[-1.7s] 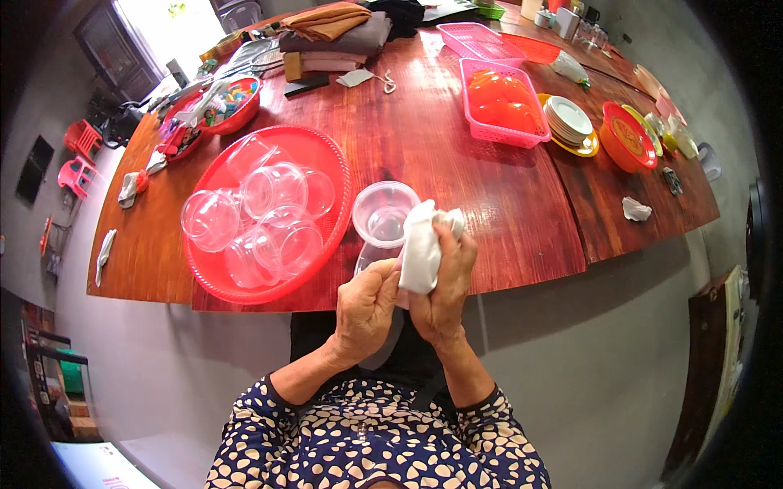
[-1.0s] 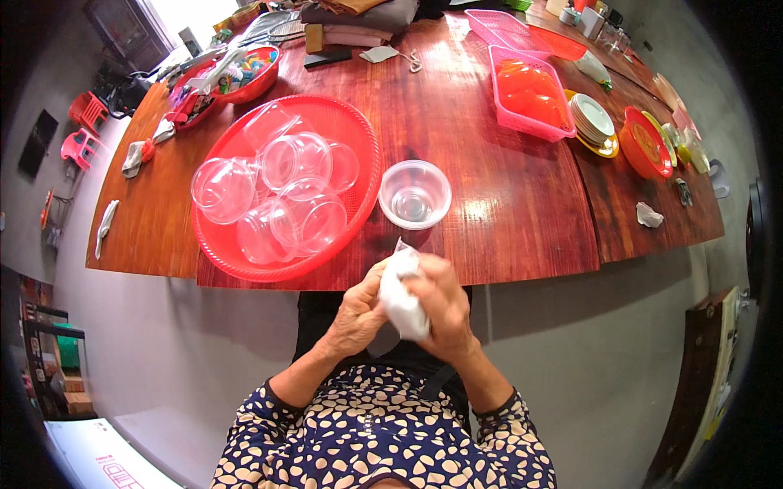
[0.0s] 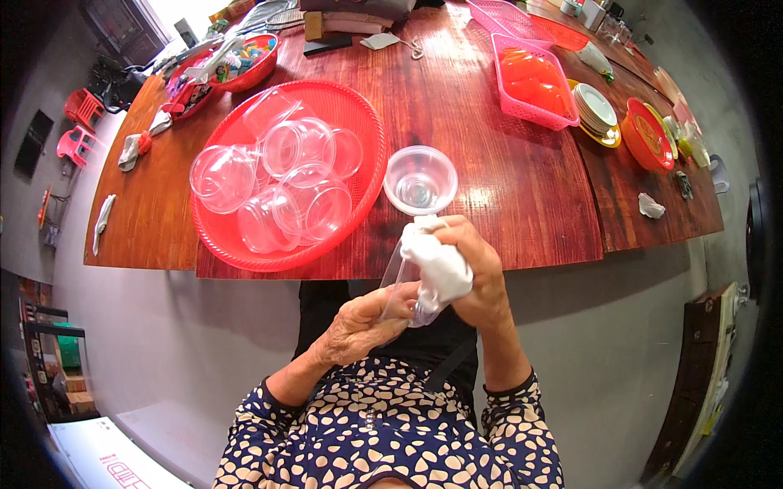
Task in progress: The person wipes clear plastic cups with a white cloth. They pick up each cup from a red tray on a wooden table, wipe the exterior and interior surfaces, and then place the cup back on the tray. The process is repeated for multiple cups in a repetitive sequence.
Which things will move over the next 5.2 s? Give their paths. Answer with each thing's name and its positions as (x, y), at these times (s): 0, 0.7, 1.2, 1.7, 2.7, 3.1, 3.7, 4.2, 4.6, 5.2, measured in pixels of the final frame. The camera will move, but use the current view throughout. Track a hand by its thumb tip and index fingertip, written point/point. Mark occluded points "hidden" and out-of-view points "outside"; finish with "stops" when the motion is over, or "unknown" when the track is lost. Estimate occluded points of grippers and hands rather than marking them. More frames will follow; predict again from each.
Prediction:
white cloth: (437, 265) (418, 280) (381, 307) (444, 272) (397, 292) (419, 282) (462, 257) (452, 239) (405, 283) (434, 262)
clear plastic cup: (411, 284) (404, 300) (383, 281) (377, 264) (404, 257) (404, 280) (406, 288) (406, 253) (411, 236) (395, 229)
left hand: (409, 327)/(423, 306) (417, 349)/(418, 316) (390, 323)/(395, 292) (351, 278)/(351, 281) (387, 274)/(404, 244) (412, 310)/(420, 289) (383, 308)/(385, 300) (395, 255)/(381, 217) (354, 236)/(407, 233) (357, 236)/(383, 217)
right hand: (420, 275)/(426, 238) (410, 293)/(415, 258) (381, 324)/(380, 297) (420, 284)/(452, 251) (393, 309)/(390, 283) (414, 300)/(422, 263) (463, 249)/(455, 234) (432, 246)/(452, 213) (398, 295)/(401, 291) (425, 276)/(454, 254)

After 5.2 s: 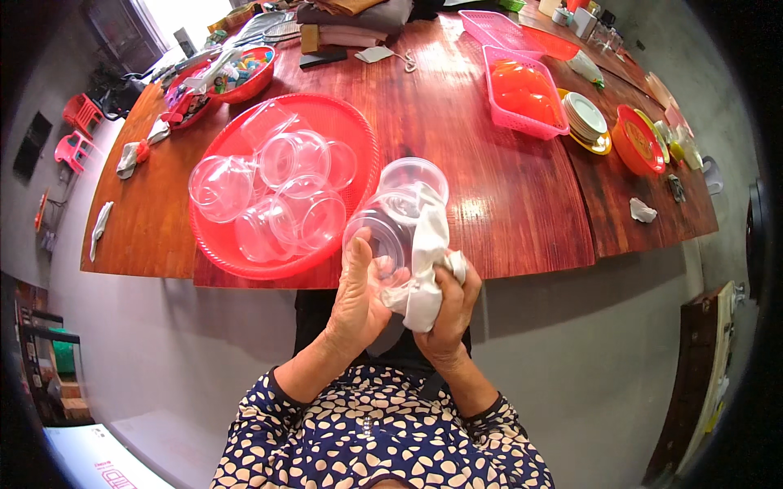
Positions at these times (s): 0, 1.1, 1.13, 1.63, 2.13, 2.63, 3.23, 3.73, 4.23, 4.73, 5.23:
white cloth: (425, 269) (471, 274) (453, 274) (398, 320) (402, 255) (383, 312) (381, 313) (373, 319) (376, 262) (402, 314) (371, 303)
clear plastic cup: (387, 238) (402, 254) (399, 253) (387, 265) (390, 285) (394, 271) (391, 284) (392, 281) (393, 306) (394, 275) (386, 264)
left hand: (350, 245)/(376, 227) (353, 239)/(406, 232) (357, 239)/(409, 230) (361, 274)/(366, 222) (335, 237)/(390, 236) (337, 243)/(393, 242) (330, 246)/(389, 244) (324, 248)/(390, 246) (335, 251)/(393, 244) (328, 245)/(381, 233) (312, 245)/(376, 230)
right hand: (417, 283)/(444, 261) (464, 285)/(480, 252) (440, 296)/(463, 255) (385, 343)/(379, 310) (407, 269)/(410, 244) (377, 314)/(365, 292) (375, 323)/(366, 294) (382, 335)/(355, 308) (382, 287)/(381, 265) (405, 318)/(402, 287) (370, 335)/(358, 281)

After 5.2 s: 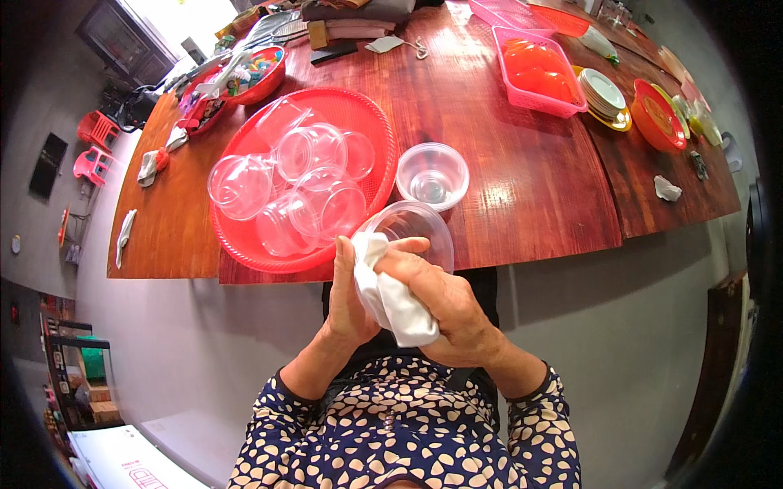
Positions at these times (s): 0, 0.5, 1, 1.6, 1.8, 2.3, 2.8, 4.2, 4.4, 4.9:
white cloth: (391, 291) (396, 280) (422, 325) (439, 319) (438, 316) (442, 309) (478, 303) (487, 301) (505, 281) (502, 232)
clear plastic cup: (406, 251) (399, 272) (383, 266) (262, 218) (265, 219) (270, 224) stops
clear plastic cup: (432, 176) (432, 176) (432, 176) (432, 176) (432, 176) (432, 176) (431, 176) (429, 156) (435, 147) (465, 231)
left hand: (331, 235)/(397, 218) (328, 239)/(394, 225) (340, 249)/(368, 214) (295, 220)/(238, 198) (303, 226)/(243, 200) (305, 237)/(242, 204) (441, 215)/(436, 194) (441, 188)/(434, 186) (457, 184)/(454, 182) (466, 268)/(482, 257)
right hand: (393, 324)/(377, 268) (401, 285)/(391, 248) (422, 352)/(408, 324) (434, 335)/(435, 316) (434, 331)/(435, 312) (438, 321)/(439, 302) (474, 314)/(475, 298) (485, 298)/(481, 288) (505, 275)/(507, 267) (496, 228)/(501, 209)

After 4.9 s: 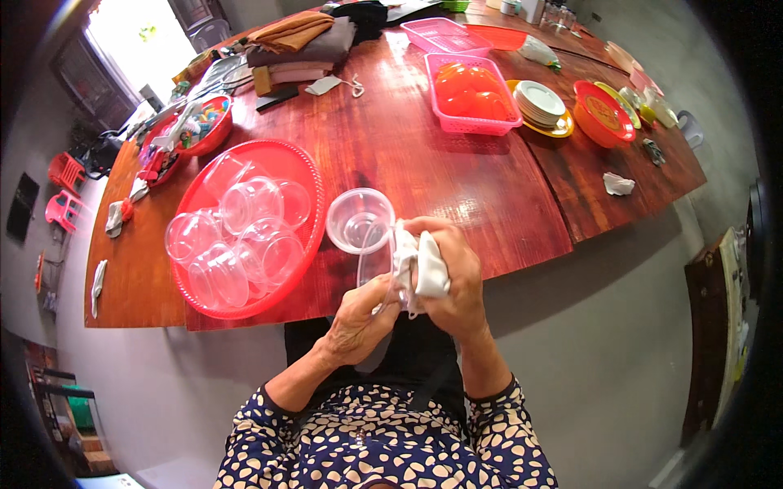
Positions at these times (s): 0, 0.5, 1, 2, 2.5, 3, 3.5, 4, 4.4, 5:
white cloth: (418, 265) (381, 311) (376, 285) (341, 342) (388, 270) (396, 279) (370, 316) (408, 278) (411, 286) (343, 319)
clear plastic cup: (384, 269) (378, 294) (369, 299) (355, 299) (353, 298) (344, 296) (357, 311) (339, 294) (358, 294) (368, 271)
left hand: (395, 301)/(407, 289) (403, 331)/(400, 296) (393, 329)/(392, 315) (379, 355)/(378, 325) (376, 341)/(364, 321) (353, 321)/(345, 305) (390, 358)/(386, 336) (343, 332)/(335, 307) (366, 318)/(361, 304) (322, 290)/(356, 282)
right hand: (413, 262)/(414, 244) (377, 315)/(381, 283) (375, 291)/(375, 255) (347, 345)/(335, 316) (373, 276)/(379, 251) (381, 296)/(387, 266) (366, 328)/(360, 297) (410, 278)/(397, 258) (402, 291)/(406, 264) (348, 317)/(346, 297)

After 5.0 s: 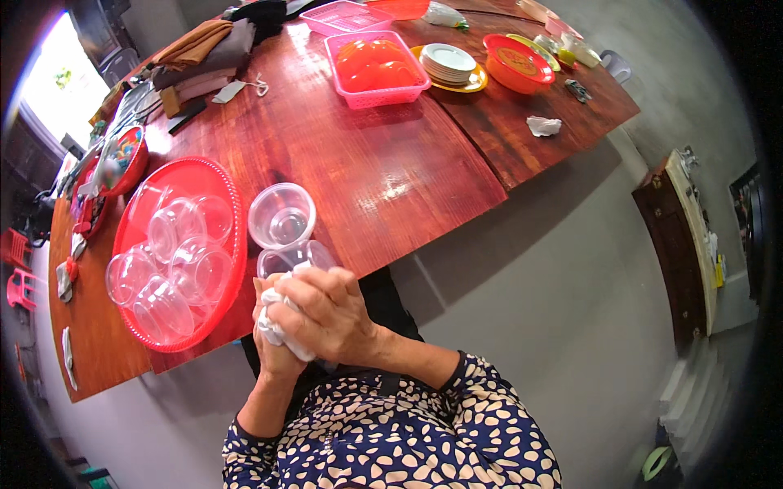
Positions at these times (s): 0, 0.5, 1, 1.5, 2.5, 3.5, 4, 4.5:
white cloth: (280, 320) (299, 308) (354, 264) (311, 307) (326, 304) (366, 268) (342, 271) (317, 296)
clear plastic cup: (294, 267) (288, 262) (296, 281) (307, 294) (277, 288) (330, 286) (317, 310) (306, 315)
left hand: (256, 297)/(287, 280) (229, 273)/(267, 268) (255, 270)/(273, 284) (313, 302)/(332, 289) (258, 294)/(286, 308) (348, 336)/(292, 295) (300, 323)/(296, 272) (315, 328)/(299, 275)
right hand: (285, 317)/(276, 298) (300, 314)/(297, 295) (362, 269)/(357, 245) (308, 316)/(297, 286) (330, 322)/(315, 288) (359, 266)/(354, 244) (338, 276)/(330, 257) (324, 305)/(303, 283)

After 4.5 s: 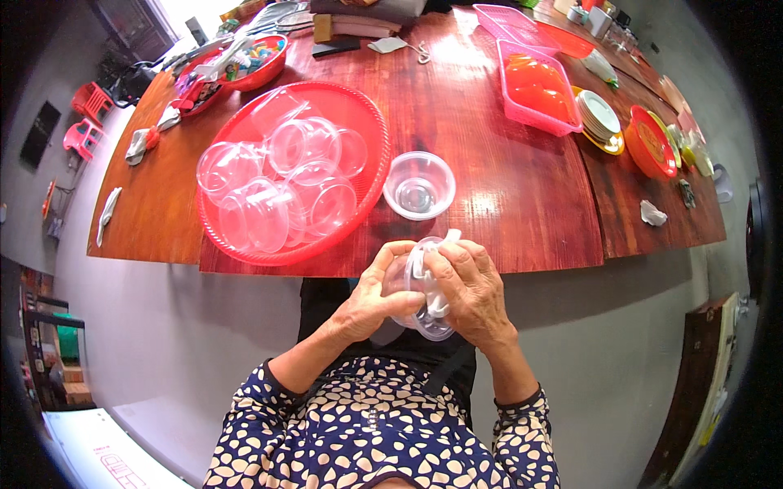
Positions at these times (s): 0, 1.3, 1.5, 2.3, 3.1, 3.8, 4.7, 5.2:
white cloth: (432, 275) (454, 309) (459, 306) (475, 313) (471, 315) (485, 245) (503, 251) (446, 289)
clear plastic cup: (420, 289) (280, 124) (286, 127) (275, 145) stops
clear plastic cup: (418, 186) (418, 186) (418, 186) (414, 184) (425, 163) (456, 233) (458, 270) (430, 279)
left hand: (424, 305)/(421, 246) (307, 150)/(270, 86) (311, 151)/(276, 89) (422, 222)/(418, 208) (442, 189)/(430, 186) (455, 258)/(465, 248) (445, 303)/(461, 300) (448, 306)/(454, 276)
right hand: (432, 286)/(428, 257) (450, 303)/(445, 287) (456, 302)/(451, 285) (470, 309)/(468, 293) (467, 312)/(465, 296) (474, 243)/(494, 216) (482, 245)/(476, 214) (427, 290)/(433, 260)

